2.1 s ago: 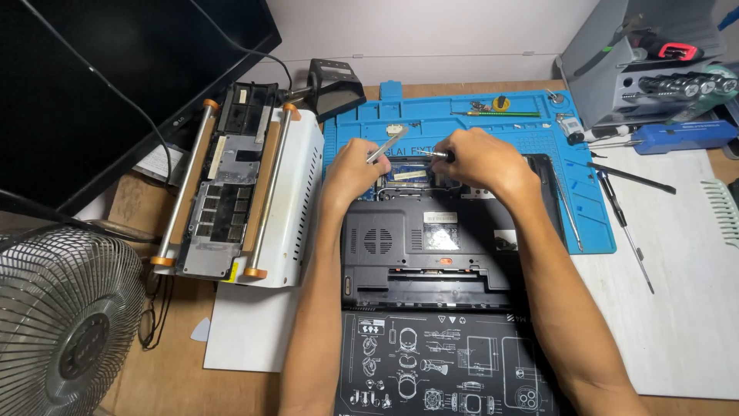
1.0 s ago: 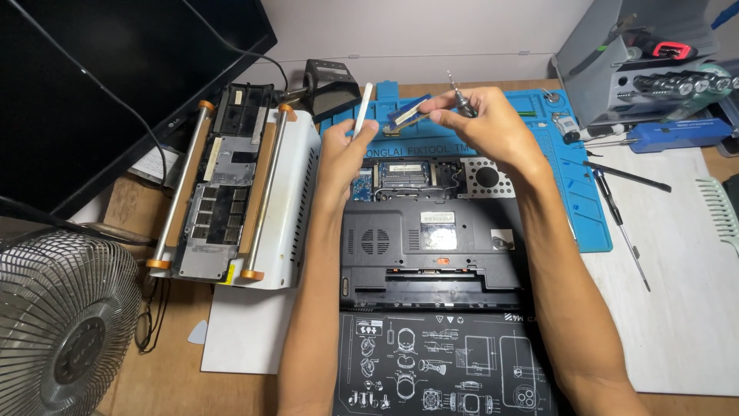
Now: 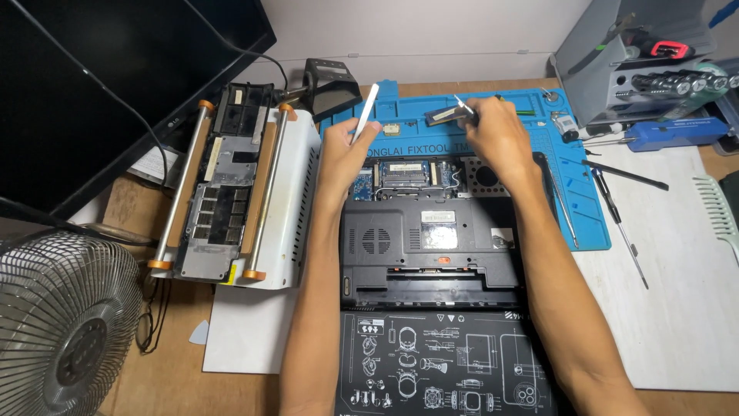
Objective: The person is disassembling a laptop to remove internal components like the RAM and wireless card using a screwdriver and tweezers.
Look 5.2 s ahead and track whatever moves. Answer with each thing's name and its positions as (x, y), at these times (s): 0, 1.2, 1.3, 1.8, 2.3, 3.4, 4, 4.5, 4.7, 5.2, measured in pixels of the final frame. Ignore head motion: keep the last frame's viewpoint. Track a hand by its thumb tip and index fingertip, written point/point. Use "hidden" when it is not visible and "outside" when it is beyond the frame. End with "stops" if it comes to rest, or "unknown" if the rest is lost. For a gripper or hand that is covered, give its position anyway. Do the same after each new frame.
blue RAM module: (442, 116) (409, 113) (417, 112) stops
dark RAM module with white label: (404, 170) (404, 170) (404, 170) (404, 170) (404, 170) (406, 168) (406, 165) (408, 161) (411, 161) (423, 150)
silver tweezers: (365, 113) (377, 118) (378, 118) (388, 142) (388, 149) (387, 145) (384, 137) (386, 134) (388, 132) (382, 129)
black precision screwdriver: (468, 110) (429, 105) (430, 107) (456, 133) (447, 181) (445, 179) (443, 181) (445, 177) (446, 177) (459, 167)
left hand: (376, 128)/(378, 128) (383, 129)/(387, 133) (383, 131)/(387, 134) (388, 155)/(381, 155) (387, 164)/(378, 159) (384, 161)/(386, 166) (379, 156)/(383, 161) (382, 156)/(390, 157) (383, 156)/(391, 156) (384, 145)/(384, 147)
right hand: (469, 126)/(460, 120) (436, 110)/(429, 104) (434, 109)/(430, 107) (445, 143)/(434, 145) (452, 186)/(429, 180) (444, 179)/(437, 171) (435, 177)/(431, 164) (432, 177)/(429, 153) (433, 175)/(431, 151) (453, 174)/(451, 143)

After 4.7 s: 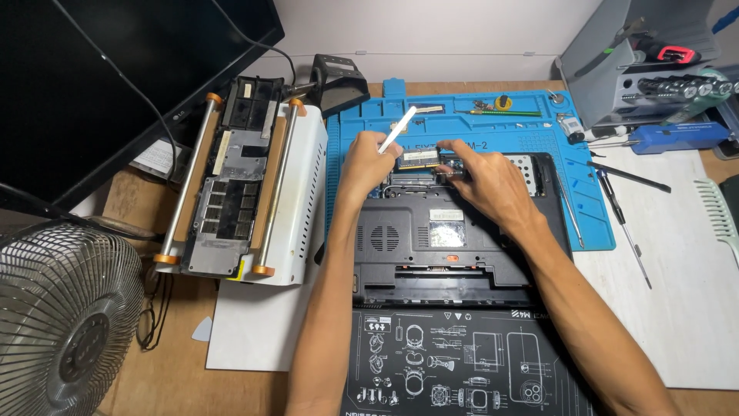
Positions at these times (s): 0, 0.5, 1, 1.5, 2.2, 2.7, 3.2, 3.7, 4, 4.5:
dark RAM module with white label: (420, 158) (433, 148) (450, 117) (444, 102) (426, 107) stops
silver tweezers: (397, 129) (392, 126) (390, 125) (388, 125) (387, 126) (386, 126) (384, 128) (382, 129) (376, 119) (370, 138)
black precision screwdriver: (456, 174) (469, 165) (480, 128) (468, 107) (459, 109) (501, 140) (589, 183) (583, 188) (585, 171) (576, 180)
left hand: (393, 153)/(399, 153) (394, 142)/(393, 144) (397, 138)/(387, 139) (395, 133)/(391, 137) (390, 140)/(382, 137) (391, 139)/(389, 142) (389, 137)/(383, 135) (386, 133)/(382, 139) (383, 125)/(377, 165) (377, 150)/(377, 194)
right hand: (442, 173)/(442, 148) (462, 172)/(461, 141) (478, 138)/(478, 108) (462, 116)/(467, 93) (451, 116)/(450, 98) (508, 161)/(497, 127) (578, 178)/(583, 158) (572, 181)/(577, 191) (589, 179)/(586, 207) (575, 181)/(585, 217)

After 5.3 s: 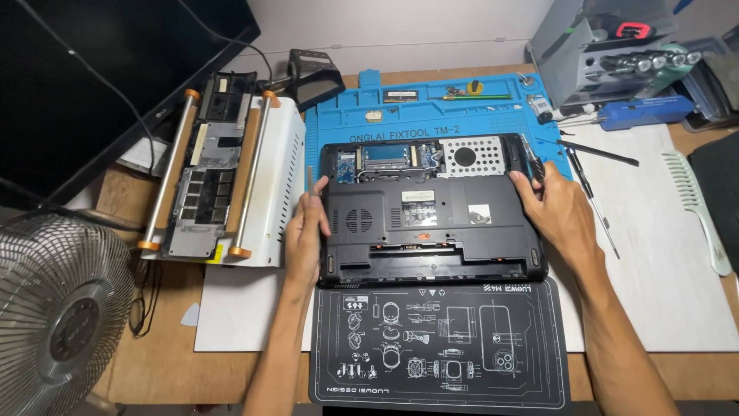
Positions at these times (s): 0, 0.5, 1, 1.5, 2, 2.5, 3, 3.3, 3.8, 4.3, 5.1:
black laptop: (428, 211) (435, 210) (443, 210) stops
silver tweezers: (311, 190) (314, 199) (320, 203) (311, 203) (306, 205) (303, 196) hidden hidden hidden (300, 211) (300, 211)
black precision screwdriver: (536, 164) (557, 160) (562, 160) (566, 161) (563, 155) (559, 158) (558, 161) (555, 162) (529, 139) (358, 110) (334, 116)
left hand: (312, 195)/(330, 232) (310, 204)/(332, 238) (317, 208)/(341, 243) (309, 207)/(335, 239) (303, 206)/(325, 239) (312, 212)/(329, 227) (323, 190)/(310, 170) (316, 194)/(312, 165) (328, 151)/(326, 130) (342, 141)/(349, 122) (328, 145)/(338, 138)
right hand: (516, 175)/(539, 193) (525, 176)/(551, 187) (543, 162)/(559, 183) (560, 154)/(558, 169) (559, 161)/(563, 151) (550, 162)/(558, 148) (551, 162)/(557, 148) (549, 164)/(553, 150) (523, 147)/(536, 130) (341, 128)/(342, 117) (323, 136)/(332, 123)

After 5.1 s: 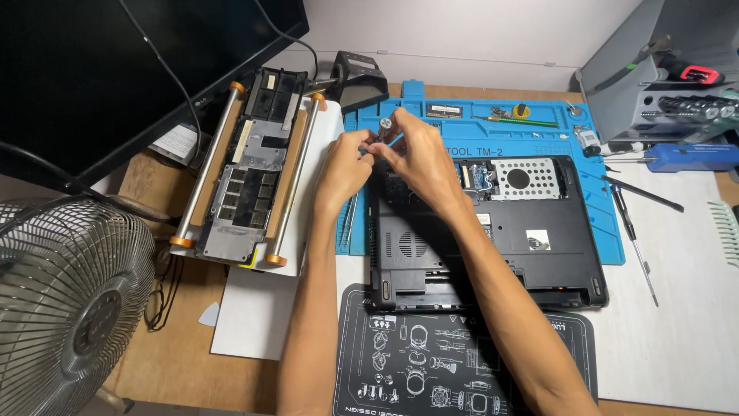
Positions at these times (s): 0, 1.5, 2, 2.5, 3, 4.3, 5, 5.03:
left hand: (373, 156)/(384, 149) (390, 154)/(380, 140) (377, 147)/(373, 125) (397, 156)/(381, 112) (397, 163)/(375, 103) (392, 158)/(370, 115) (392, 155)/(373, 109) (393, 155)/(373, 107)
right hand: (374, 148)/(386, 136) (379, 134)/(379, 133) (377, 141)/(378, 133) (370, 137)/(381, 125) stops

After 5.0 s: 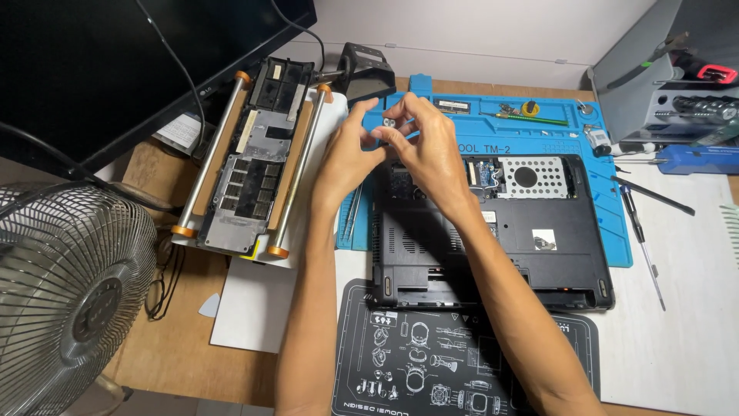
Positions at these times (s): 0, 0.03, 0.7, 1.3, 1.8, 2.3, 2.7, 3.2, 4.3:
black precision screwdriver: (388, 125) (388, 125) (386, 125) (388, 124) (389, 124) (389, 124) (388, 125) (390, 124) (392, 109)
left hand: (398, 149)/(379, 102) (398, 149)/(380, 100) (391, 146)/(381, 93) (393, 148)/(383, 96) (398, 148)/(389, 95) (399, 150)/(386, 104) (398, 153)/(383, 108) (397, 154)/(383, 107) (393, 128)/(404, 121)
right hand: (371, 131)/(385, 120) (371, 131)/(385, 120) (369, 130)/(383, 119) (372, 129)/(385, 118) (369, 131)/(384, 120) (372, 129)/(385, 119) (373, 129)/(386, 120) (371, 128)/(386, 120) (386, 128)/(402, 109)

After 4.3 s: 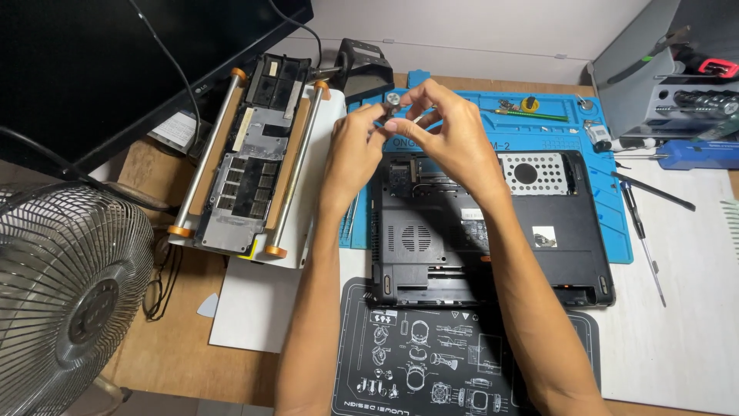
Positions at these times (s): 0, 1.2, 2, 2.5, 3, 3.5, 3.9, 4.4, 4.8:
silver tweezers: (350, 217) hidden (377, 112) (405, 112) (413, 114) (413, 116) (414, 116) (417, 117) (423, 133)
black precision screwdriver: (390, 106) (455, 106) (463, 116) (471, 119) (470, 117) (469, 116) (467, 117) (470, 115) (473, 116)
left hand: (391, 125)/(402, 118) (358, 183)/(362, 156) (377, 120)/(381, 107) (401, 114)/(402, 106) (405, 117)/(409, 112) (407, 119)/(410, 114) (408, 118)/(411, 113) (408, 119)/(413, 115) (424, 135)/(429, 128)
right hand: (384, 125)/(400, 106) (475, 100)/(477, 101) (489, 117)/(468, 112) (497, 118)/(477, 113) (496, 118)/(478, 112) (494, 119)/(476, 114) (494, 116)/(477, 111) (496, 116)/(481, 111) (500, 115)/(483, 109)

